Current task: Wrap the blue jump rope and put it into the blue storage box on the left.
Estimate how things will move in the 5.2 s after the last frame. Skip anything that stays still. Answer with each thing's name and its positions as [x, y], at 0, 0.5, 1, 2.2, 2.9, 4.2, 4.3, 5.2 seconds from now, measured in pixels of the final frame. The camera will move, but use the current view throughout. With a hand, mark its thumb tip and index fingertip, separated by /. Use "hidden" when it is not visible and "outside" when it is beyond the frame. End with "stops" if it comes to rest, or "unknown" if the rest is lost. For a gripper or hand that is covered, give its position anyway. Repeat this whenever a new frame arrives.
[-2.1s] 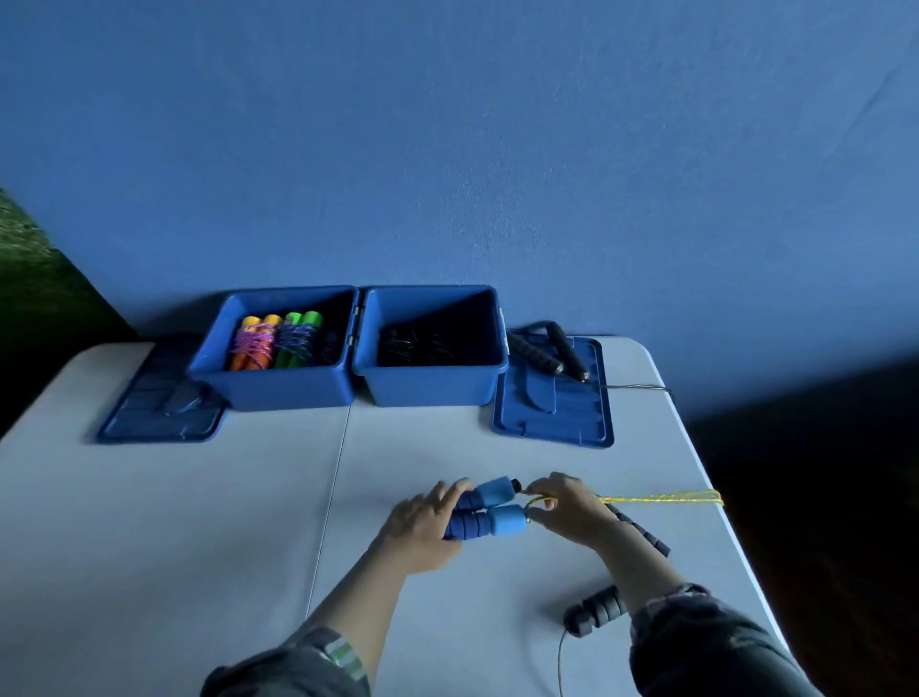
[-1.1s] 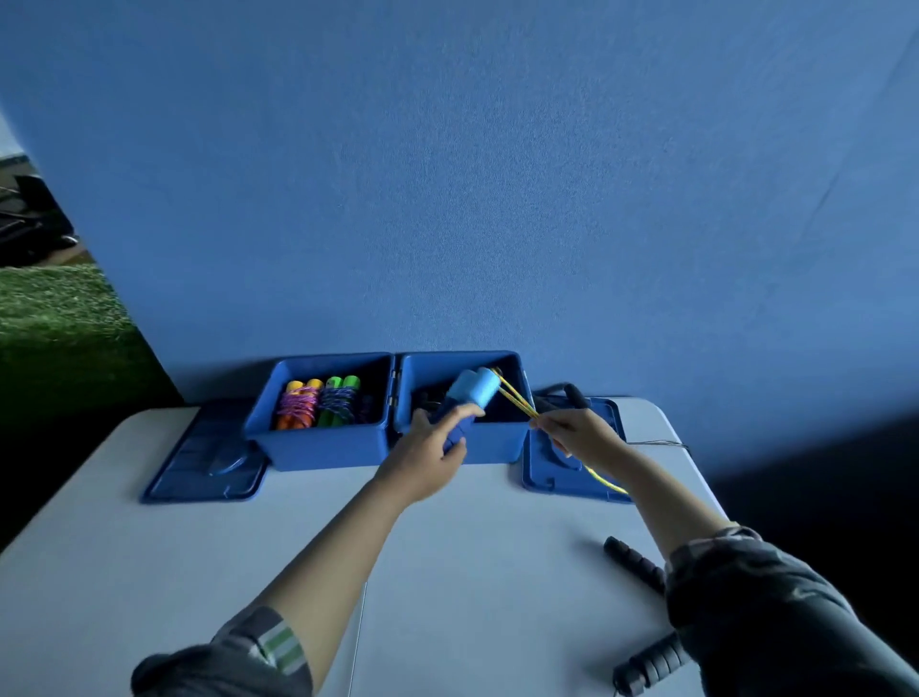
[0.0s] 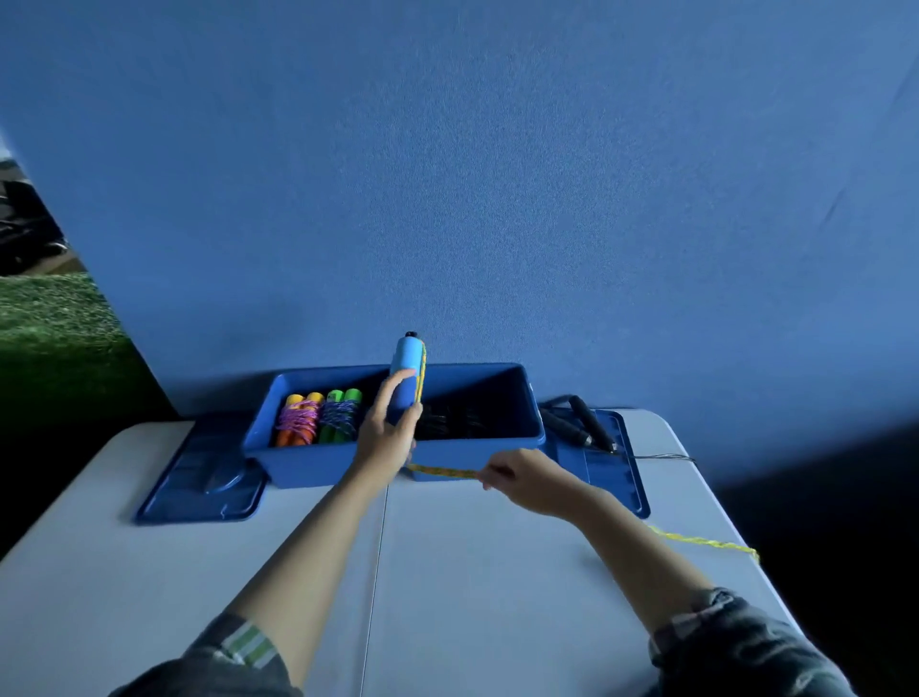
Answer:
blue jump rope with yellow cord: [406, 385] [426, 442] [454, 490] [417, 423] [454, 501] [415, 487] [427, 506] [435, 489]
left hand: [418, 402]/[420, 376] [427, 466]/[440, 418] [439, 499]/[461, 454] [401, 423]/[398, 401] [451, 530]/[451, 456] [414, 500]/[415, 451] [419, 518]/[427, 466] [433, 512]/[440, 458]
right hand: [482, 473]/[487, 491] [474, 423]/[473, 430] [481, 441]/[475, 445] [434, 458]/[447, 472] [490, 456]/[479, 455] [446, 457]/[444, 468] [448, 460]/[447, 468] [469, 459]/[471, 470]

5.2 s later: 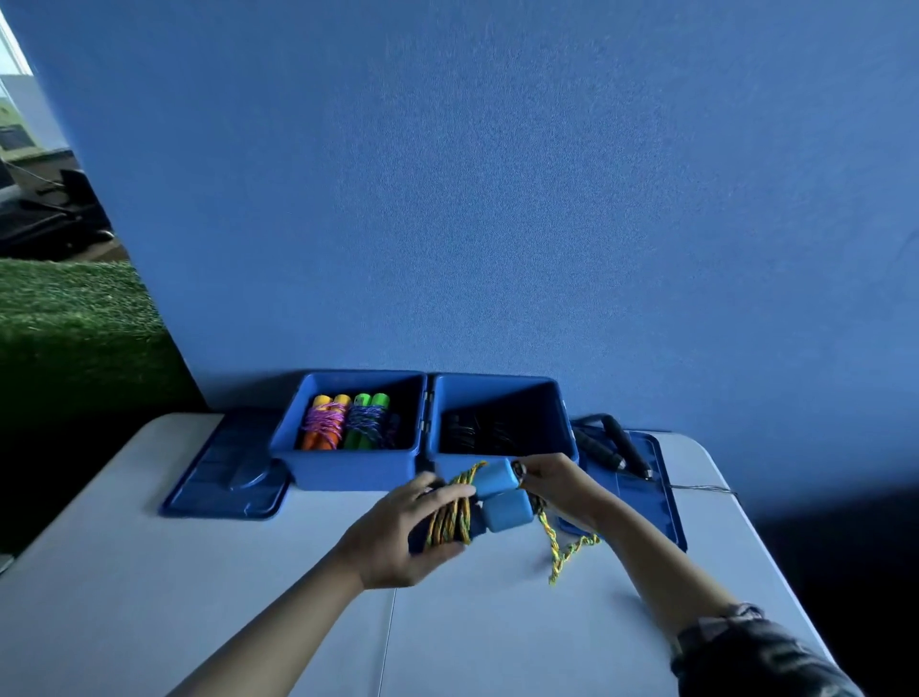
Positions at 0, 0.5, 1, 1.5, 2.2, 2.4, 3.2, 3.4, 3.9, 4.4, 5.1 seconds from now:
blue jump rope with yellow cord: [465, 512] [439, 438] [423, 469] [465, 543] [475, 496] [451, 464] [482, 539] [498, 552] [529, 566] [535, 579] [529, 574]
left hand: [464, 538]/[473, 481] [457, 460]/[437, 419] [437, 477]/[414, 437] [456, 563]/[470, 498] [486, 521]/[472, 476] [469, 480]/[450, 449] [485, 552]/[472, 505] [498, 564]/[494, 511] [553, 577]/[531, 528] [546, 594]/[549, 535] [530, 556]/[527, 514]
right hand: [502, 481]/[502, 492] [478, 511]/[463, 522] [467, 511]/[472, 527] [487, 494]/[483, 498] [524, 513]/[523, 528] [518, 503]/[513, 517] [521, 545]/[514, 542] [513, 536]/[515, 526] [530, 515]/[542, 526] [539, 524]/[547, 542] [552, 521]/[559, 540]

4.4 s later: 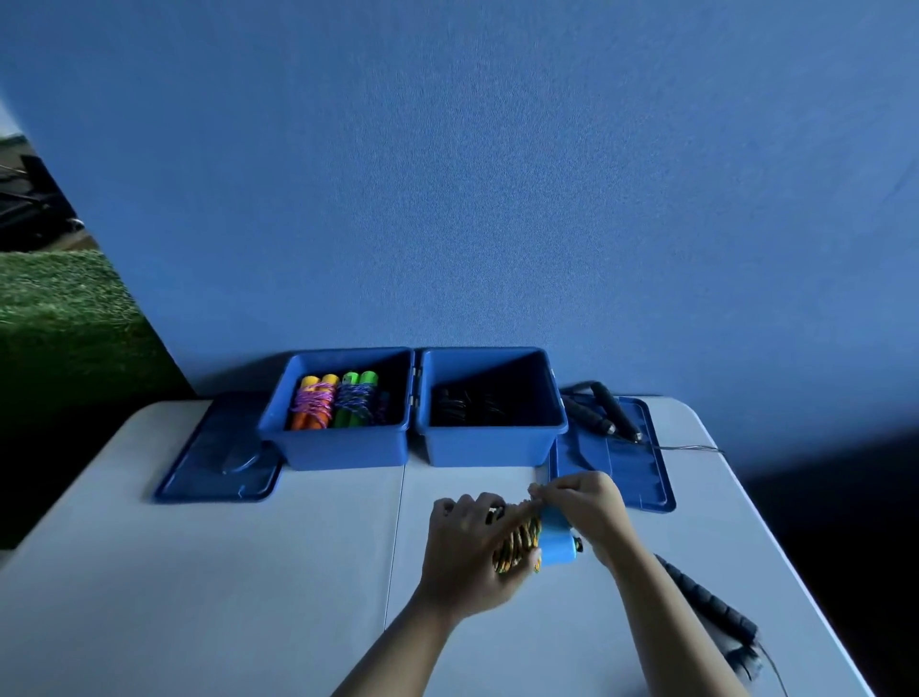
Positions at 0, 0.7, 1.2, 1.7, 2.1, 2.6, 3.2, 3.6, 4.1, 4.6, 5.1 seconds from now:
blue jump rope with yellow cord: [526, 542] [519, 538] [511, 532] [503, 515] [495, 514] [489, 504] [481, 508] [490, 503] [472, 514] [423, 487] [400, 429]
left hand: [536, 555]/[538, 499] [519, 520]/[516, 481] [513, 504]/[499, 484] [507, 504]/[492, 480] [498, 504]/[484, 479] [513, 503]/[480, 469] [488, 514]/[474, 490] [483, 467]/[475, 463] [450, 467]/[447, 457] [400, 433]/[403, 427] [379, 384]/[387, 384]
right hand: [528, 489]/[536, 507] [542, 486]/[548, 504] [539, 477]/[537, 492] [540, 479]/[536, 492] [530, 483]/[525, 490] [516, 469]/[512, 479] [503, 496]/[499, 491] [500, 486]/[509, 443] [468, 546]/[488, 438] [409, 504]/[441, 413] [386, 430]/[407, 357]

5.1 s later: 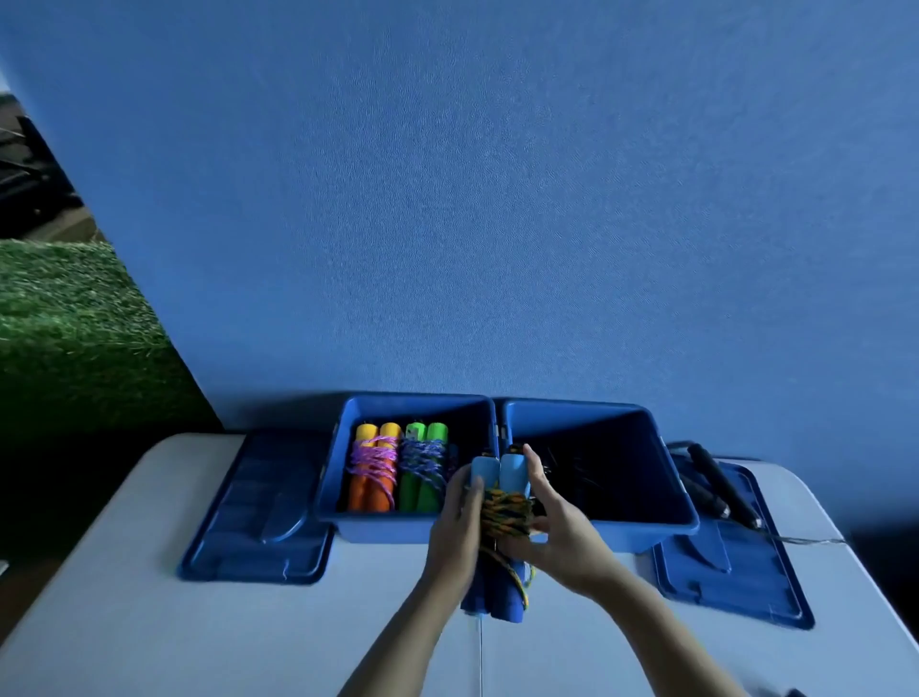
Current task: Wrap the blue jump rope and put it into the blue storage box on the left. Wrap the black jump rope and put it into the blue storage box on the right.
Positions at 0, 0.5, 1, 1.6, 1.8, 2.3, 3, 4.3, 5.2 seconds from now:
blue jump rope with yellow cord: [501, 525] [477, 457] [459, 460] [459, 467] [459, 468] [469, 463] stops
left hand: [485, 474]/[486, 465] [445, 476]/[435, 439] [439, 474]/[432, 433] [439, 473]/[432, 431] [438, 477]/[436, 463] [562, 622]/[530, 545] outside outside/[694, 693] outside/[727, 695]
right hand: [498, 541]/[521, 440] [465, 444]/[487, 378] [450, 475]/[462, 413] [455, 479]/[460, 421] [468, 481]/[474, 442] [614, 602]/[609, 552] outside outside/[737, 695] outside

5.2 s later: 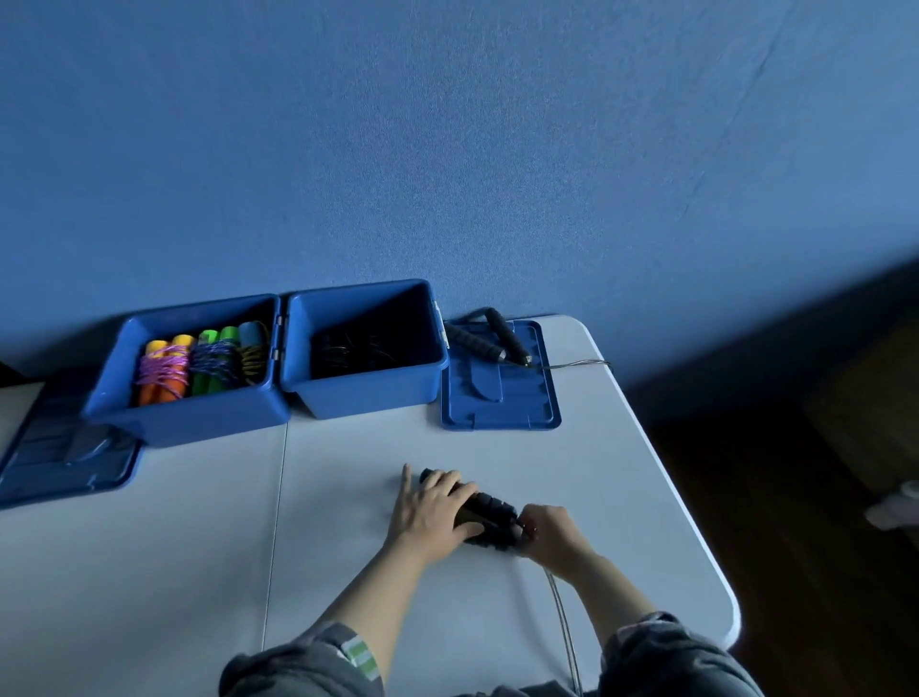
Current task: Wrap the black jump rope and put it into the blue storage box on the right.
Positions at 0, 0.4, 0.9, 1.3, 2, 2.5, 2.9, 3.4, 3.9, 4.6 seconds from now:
black jump rope with ribbed handles: [481, 514] [470, 530] [452, 494] [410, 456] [270, 285] [201, 308] [153, 307] [219, 295] [355, 415] [269, 272]
left hand: [481, 521]/[472, 482] [466, 565]/[466, 499] [443, 535]/[449, 497] [409, 480]/[428, 431] [320, 290]/[318, 254] [260, 301]/[245, 268] [230, 302]/[218, 269] [284, 311]/[307, 275] [390, 425]/[389, 324] [294, 285]/[289, 254]
right hand: [510, 539]/[527, 539] [523, 550]/[527, 541] [503, 479]/[484, 467] [478, 429]/[450, 418] [368, 339]/[353, 353] [367, 401]/[379, 431] [418, 376]/[423, 402] [418, 314]/[414, 328] [419, 315]/[416, 318] [392, 388]/[372, 388]

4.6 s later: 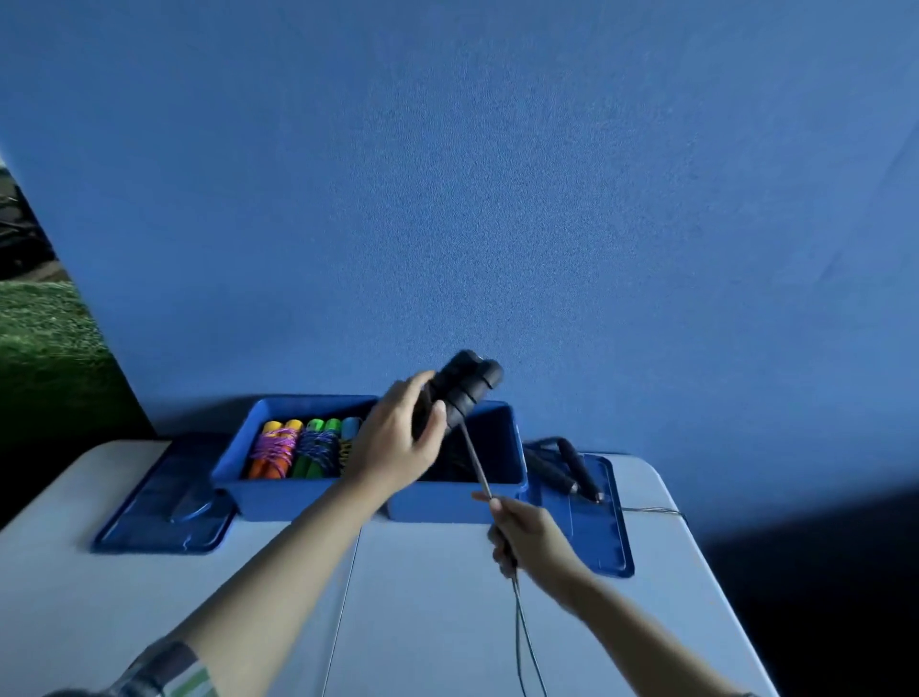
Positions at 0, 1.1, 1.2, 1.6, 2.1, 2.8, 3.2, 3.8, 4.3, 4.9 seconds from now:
black jump rope with ribbed handles: [448, 397] [495, 521] [504, 520] [503, 501] [438, 406] [439, 451] [499, 552] [496, 525] [439, 420] [450, 467]
left hand: [441, 403]/[433, 376] [476, 509]/[487, 482] [490, 522]/[492, 481] [487, 508]/[497, 459] [436, 412]/[413, 393] [420, 454]/[409, 443] [480, 543]/[487, 515] [494, 547]/[489, 484] [443, 433]/[417, 397] [440, 471]/[431, 437]
right hand: [492, 504]/[473, 500] [520, 460]/[516, 468] [520, 462]/[517, 468] [531, 483]/[516, 479] [469, 498]/[451, 510] [489, 513]/[490, 542] [536, 457]/[540, 487] [533, 493]/[540, 516] [476, 553]/[459, 571] [497, 501]/[505, 518]

